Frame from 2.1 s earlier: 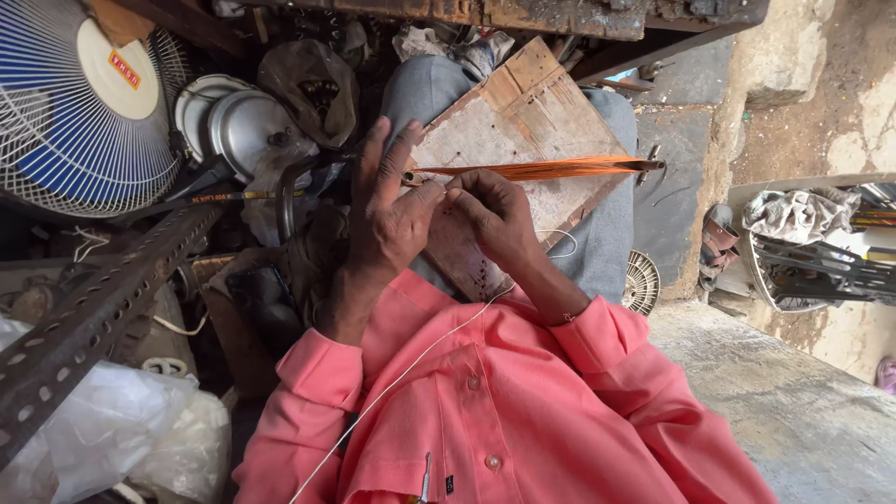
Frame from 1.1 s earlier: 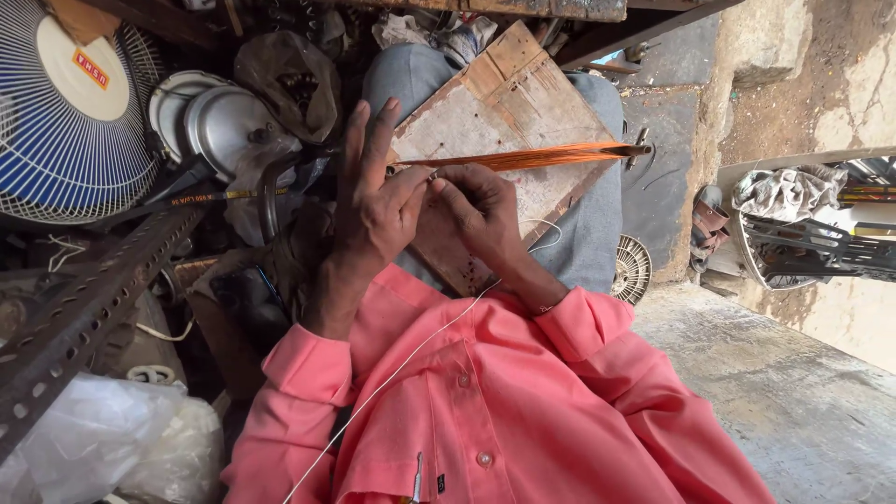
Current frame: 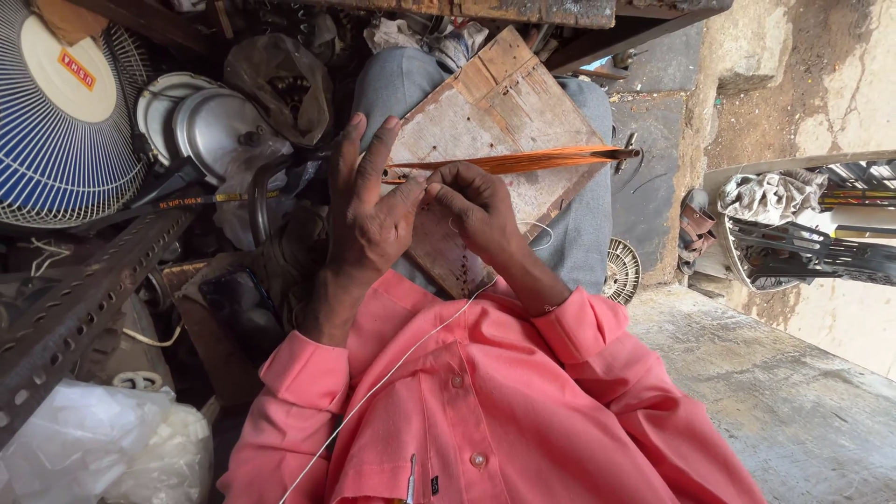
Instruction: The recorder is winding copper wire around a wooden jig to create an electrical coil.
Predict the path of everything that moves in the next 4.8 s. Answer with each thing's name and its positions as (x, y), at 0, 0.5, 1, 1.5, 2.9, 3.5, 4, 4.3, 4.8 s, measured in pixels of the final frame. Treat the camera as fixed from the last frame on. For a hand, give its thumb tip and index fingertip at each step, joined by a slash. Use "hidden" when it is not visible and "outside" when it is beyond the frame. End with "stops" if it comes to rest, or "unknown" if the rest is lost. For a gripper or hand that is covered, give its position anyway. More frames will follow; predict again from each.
wooden jig board with copper coil: (496, 151) (506, 145) (506, 145) (471, 146) (483, 140) (452, 125) (436, 122) (433, 125) (426, 119)
orange-handled scissors: hidden outside outside outside (499, 215) (503, 191) (408, 158) (393, 164) (393, 183)
white string: (448, 321) (476, 303) (476, 303) (476, 303) (476, 303) (428, 284) stops
left hand: (424, 187)/(421, 174) (416, 182)/(426, 168) (400, 211)/(417, 189) (392, 177)/(395, 161) (402, 196)/(372, 179) (404, 180)/(380, 168) (388, 178)/(382, 179) (393, 179)/(389, 178) (393, 204)/(388, 204)
right hand: (434, 187)/(428, 188) (433, 242)/(434, 233) (537, 192)/(543, 167) outside (527, 280)/(517, 270) (518, 215)/(503, 171) (452, 181)/(421, 146) (440, 185)/(405, 154) (446, 208)/(411, 175)

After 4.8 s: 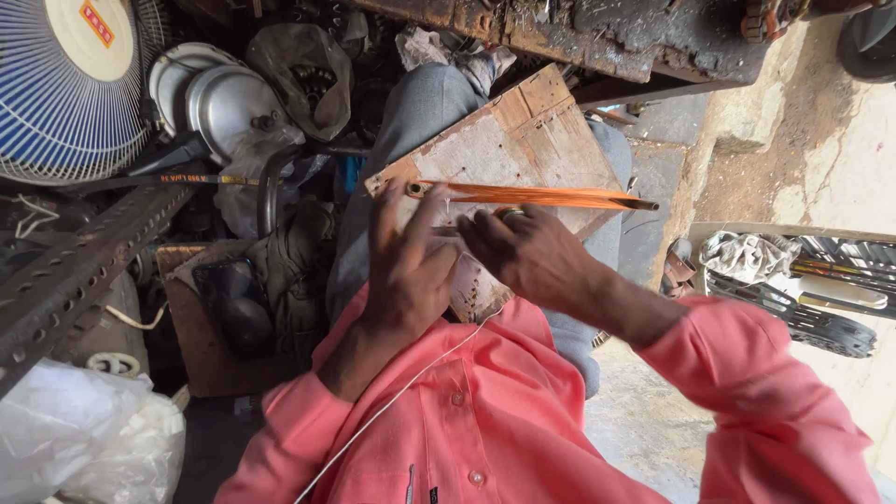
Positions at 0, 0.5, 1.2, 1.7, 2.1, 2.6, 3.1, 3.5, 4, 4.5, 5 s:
wooden jig board with copper coil: (501, 182) (517, 191) (530, 176) (519, 175) stops
white string: (469, 336) (457, 350) stops
left hand: (449, 251)/(445, 250) (396, 223)/(391, 191) (369, 195)/(380, 187) (365, 147)/(380, 135) (356, 219)/(363, 207) (333, 178)/(334, 176) (366, 165)/(369, 152) (364, 170)/(362, 168) (356, 168)/(354, 168) (357, 174)/(354, 177) (365, 197)/(363, 199)
right hand: (495, 260)/(468, 224) (566, 64)/(574, 43) (433, 198)/(423, 176) (434, 194)/(426, 175) stops

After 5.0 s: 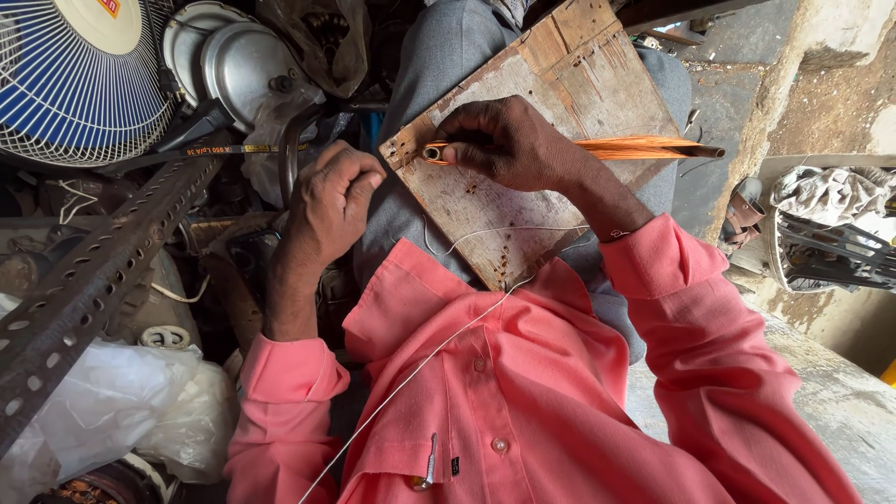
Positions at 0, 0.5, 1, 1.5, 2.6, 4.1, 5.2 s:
wooden jig board with copper coil: (532, 141) (531, 141) (531, 143) (516, 169) (477, 189) (494, 170) (528, 159)
left hand: (374, 169)/(372, 171) (384, 178)/(376, 169) (372, 149)/(366, 147) (367, 148)/(362, 149) (369, 164)/(364, 163) (378, 169)/(380, 147) (410, 182)/(402, 180)
right hand: (445, 157)/(441, 141) (445, 157)/(441, 140) (447, 156)/(442, 142) (423, 127)/(405, 115) (379, 171)/(384, 158) (444, 198)/(434, 152) (507, 189)/(512, 172)

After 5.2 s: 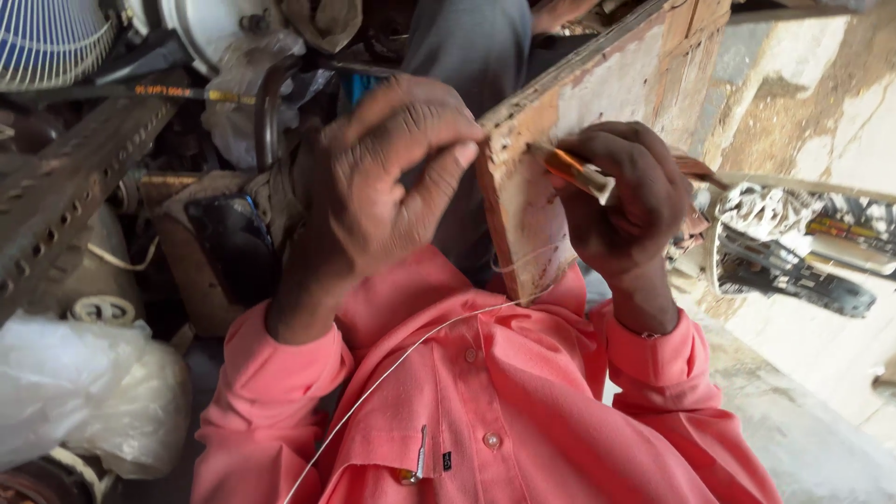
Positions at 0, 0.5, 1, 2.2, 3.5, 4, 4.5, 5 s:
wooden jig board with copper coil: (588, 133) (650, 144) (642, 142) (685, 136) (675, 195) (663, 187) (733, 194) (735, 199)
left hand: (470, 139)/(462, 135) (549, 225)/(548, 208) (533, 226)/(532, 208) (605, 168)/(615, 141) (749, 209)/(858, 135) (726, 189)/(812, 112) (717, 201)/(809, 122) (715, 203)/(810, 133)
right hand: (554, 163)/(568, 145) (602, 207)/(643, 188) (604, 208)/(644, 185) (626, 211)/(666, 186) (637, 197)/(665, 177) (635, 186)/(663, 158) (797, 245)/(895, 153) (767, 191)/(789, 162)

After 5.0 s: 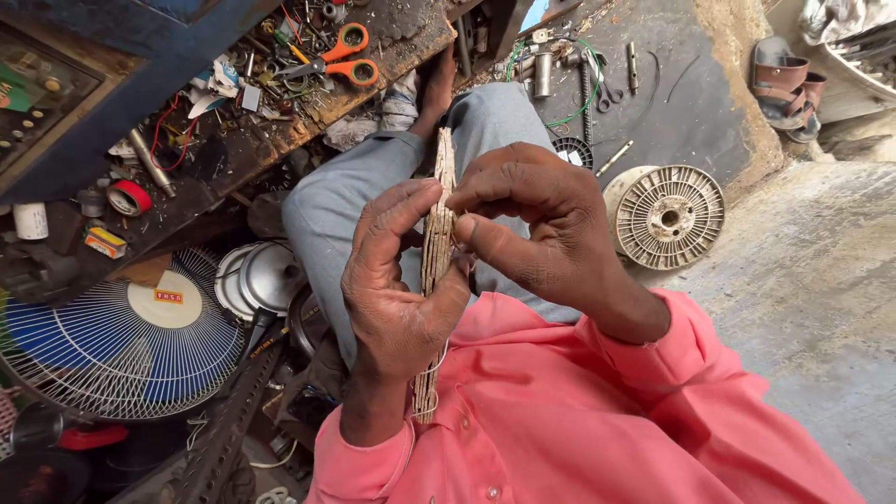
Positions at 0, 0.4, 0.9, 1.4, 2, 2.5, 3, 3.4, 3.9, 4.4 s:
wooden jig board with copper coil: (438, 263) (436, 260) (434, 264) (424, 257) (418, 257) (423, 257) (419, 260) (421, 259) (411, 263) (407, 267)
left hand: (461, 255)/(433, 190) (454, 261)/(428, 195) (449, 299)/(418, 235) (439, 319)/(406, 261) (395, 306)/(384, 285) (417, 331)/(404, 304) (394, 308)/(376, 290) (403, 361)/(385, 337) (395, 370)/(380, 352) (399, 318)/(379, 301)
right hand: (469, 229)/(460, 203) (481, 227)/(469, 211) (443, 291)/(453, 251) (445, 311)/(446, 275) (431, 334)/(431, 295) (427, 346)/(428, 304) (420, 349)/(422, 306) (424, 346)/(426, 303) (433, 322)/(421, 296) (429, 324)/(419, 297)

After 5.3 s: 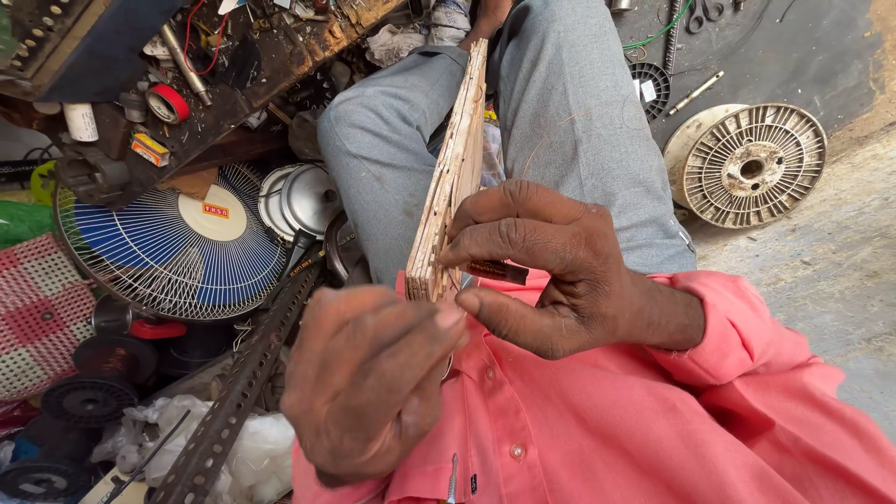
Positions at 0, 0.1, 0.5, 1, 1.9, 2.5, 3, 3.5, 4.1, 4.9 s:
wooden jig board with copper coil: (452, 203) (453, 204) (451, 208) (438, 218) (431, 212) (423, 207) (445, 196) (449, 188) (445, 194) (446, 196)
left hand: (463, 333)/(455, 306) (460, 340)/(443, 321) (448, 336)/(428, 321) (422, 323)/(402, 307) (461, 290)/(397, 245) (436, 313)/(390, 285) (403, 304)/(384, 302) (407, 262)/(386, 255) (395, 254)/(372, 252) (422, 248)/(400, 238)
right hand: (470, 294)/(452, 252) (476, 281)/(454, 249) (474, 281)/(457, 254) (466, 282)/(462, 252) (453, 285)/(449, 253) (430, 285)/(425, 245) (445, 289)/(432, 244) (444, 296)/(431, 249) (443, 303)/(432, 255) (440, 307)/(433, 261)

